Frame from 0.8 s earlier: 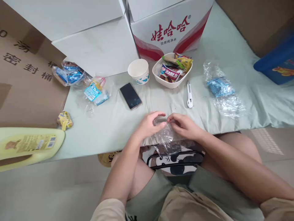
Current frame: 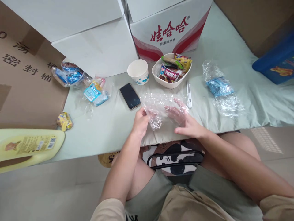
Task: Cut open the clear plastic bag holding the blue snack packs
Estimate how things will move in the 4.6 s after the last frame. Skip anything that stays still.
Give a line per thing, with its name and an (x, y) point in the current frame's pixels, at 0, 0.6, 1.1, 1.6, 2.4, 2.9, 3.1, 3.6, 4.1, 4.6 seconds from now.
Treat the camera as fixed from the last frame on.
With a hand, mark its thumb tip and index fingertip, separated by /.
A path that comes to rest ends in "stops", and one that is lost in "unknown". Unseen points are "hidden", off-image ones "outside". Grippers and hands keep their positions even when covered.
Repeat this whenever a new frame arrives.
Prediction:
empty clear plastic bag: (163, 109) (164, 121) (171, 125) (166, 142) (170, 129) (170, 133) stops
left hand: (159, 113)/(154, 111) (160, 115)/(160, 113) (153, 120)/(154, 117) (158, 125)/(159, 121) (161, 119)/(161, 118) (164, 124)/(163, 124) stops
right hand: (173, 132)/(171, 100) (170, 118)/(167, 116) (188, 99)/(180, 102) (170, 130)/(165, 129) (170, 118)/(171, 119) (168, 122)/(167, 122) stops

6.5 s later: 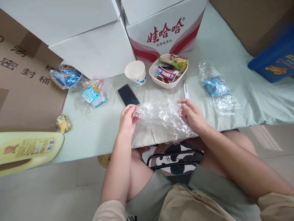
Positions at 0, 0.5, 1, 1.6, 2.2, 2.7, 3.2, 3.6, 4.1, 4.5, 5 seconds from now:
empty clear plastic bag: (162, 118) (160, 119) (157, 121) (159, 116) (161, 115) (161, 123) (162, 119) (163, 124) (166, 144) (167, 125) (168, 122)
left hand: (135, 105)/(135, 108) (142, 113)/(137, 101) (141, 109)/(139, 109) (143, 112)/(144, 112) (147, 114)/(147, 115) (154, 121)/(157, 120) (147, 111)/(145, 112) (142, 108)/(142, 109) (153, 114)/(152, 114) (144, 117)/(150, 107) (144, 108)/(146, 101)
right hand: (179, 103)/(178, 104) (175, 111)/(176, 101) (170, 119)/(165, 116) (175, 114)/(175, 116) (175, 113)/(176, 115) (168, 126)/(169, 128) (179, 110)/(180, 114) (177, 109)/(174, 110) (166, 135)/(167, 132) (172, 117)/(176, 121) (171, 115)/(173, 117)

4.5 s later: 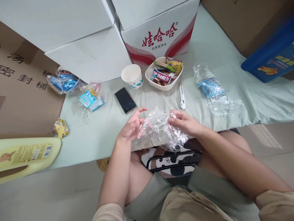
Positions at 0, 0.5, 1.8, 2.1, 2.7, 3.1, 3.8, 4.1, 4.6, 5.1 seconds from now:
empty clear plastic bag: (163, 128) (165, 125) (159, 125) (159, 126) (164, 137) (162, 134) (156, 111) (158, 116) (159, 120) (157, 117)
left hand: (140, 121)/(146, 110) (140, 112)/(143, 104) (153, 123)/(154, 113) (156, 121)/(155, 116) (163, 128)/(163, 124) (160, 125)/(161, 125) (147, 116)/(144, 111) (142, 118)/(141, 116) (149, 119)/(145, 119) (142, 114)/(139, 113)
right hand: (167, 120)/(172, 123) (167, 118)/(169, 120) (164, 119)/(170, 121) (164, 121)/(168, 123) (163, 128)/(168, 129) (163, 127)/(169, 128) (169, 114)/(166, 112) (172, 114)/(171, 116) (168, 117)/(173, 115) (173, 115)/(174, 114)

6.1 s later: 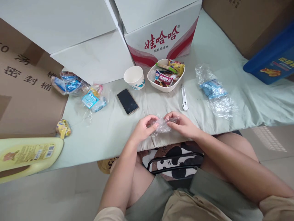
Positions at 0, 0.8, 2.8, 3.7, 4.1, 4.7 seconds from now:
empty clear plastic bag: (162, 125) (160, 125) (236, 68) (133, 71) hidden hidden
left hand: (159, 124)/(158, 121) (158, 120)/(156, 120) (156, 119)/(155, 119) (158, 118)/(156, 119) (153, 119)/(154, 120) (157, 122)/(157, 122)
right hand: (167, 123)/(166, 122) (164, 130)/(164, 120) (237, 74)/(237, 61) (138, 70)/(136, 70) unknown

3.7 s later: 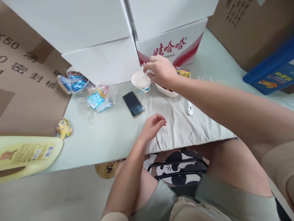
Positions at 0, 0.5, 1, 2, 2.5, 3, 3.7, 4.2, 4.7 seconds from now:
clear plastic bag of blue snack packs: hidden hidden (219, 98) (214, 99) (229, 101) (170, 122) (168, 118) (168, 126) (171, 122)
left hand: (166, 121)/(164, 121) (161, 121)/(162, 122) (165, 124)/(165, 124) (167, 125)/(167, 125) (166, 125)/(166, 125) (161, 114)/(165, 115) (161, 111)/(162, 111) (160, 119)/(165, 116) (173, 121)/(172, 121)

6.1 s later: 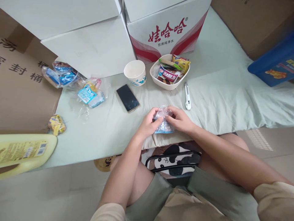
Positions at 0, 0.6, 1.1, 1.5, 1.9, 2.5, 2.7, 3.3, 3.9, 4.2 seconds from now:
clear plastic bag of blue snack packs: (164, 121) (163, 122) (163, 120) (156, 117) (156, 116) (155, 114) (157, 114) (157, 114) (151, 112) (150, 112)
white utility knife: (187, 96) (187, 96) (187, 96) (187, 93) (176, 101) (172, 108) (167, 110) (165, 114) stops
left hand: (164, 117)/(163, 114) (163, 118)/(163, 116) (162, 117)/(161, 113) (153, 112)/(153, 111) (153, 112)/(152, 112) (152, 111)/(151, 109) (154, 111)/(153, 108) (157, 114)/(155, 108) (149, 109)/(145, 105) (147, 108)/(143, 106)
right hand: (165, 117)/(164, 117) (165, 118)/(167, 119) (165, 117)/(162, 114) (174, 114)/(176, 106) (178, 112)/(172, 106) (173, 114)/(171, 115) (168, 116)/(168, 119) (168, 117)/(167, 116) (167, 118)/(164, 117) (167, 118)/(168, 122)

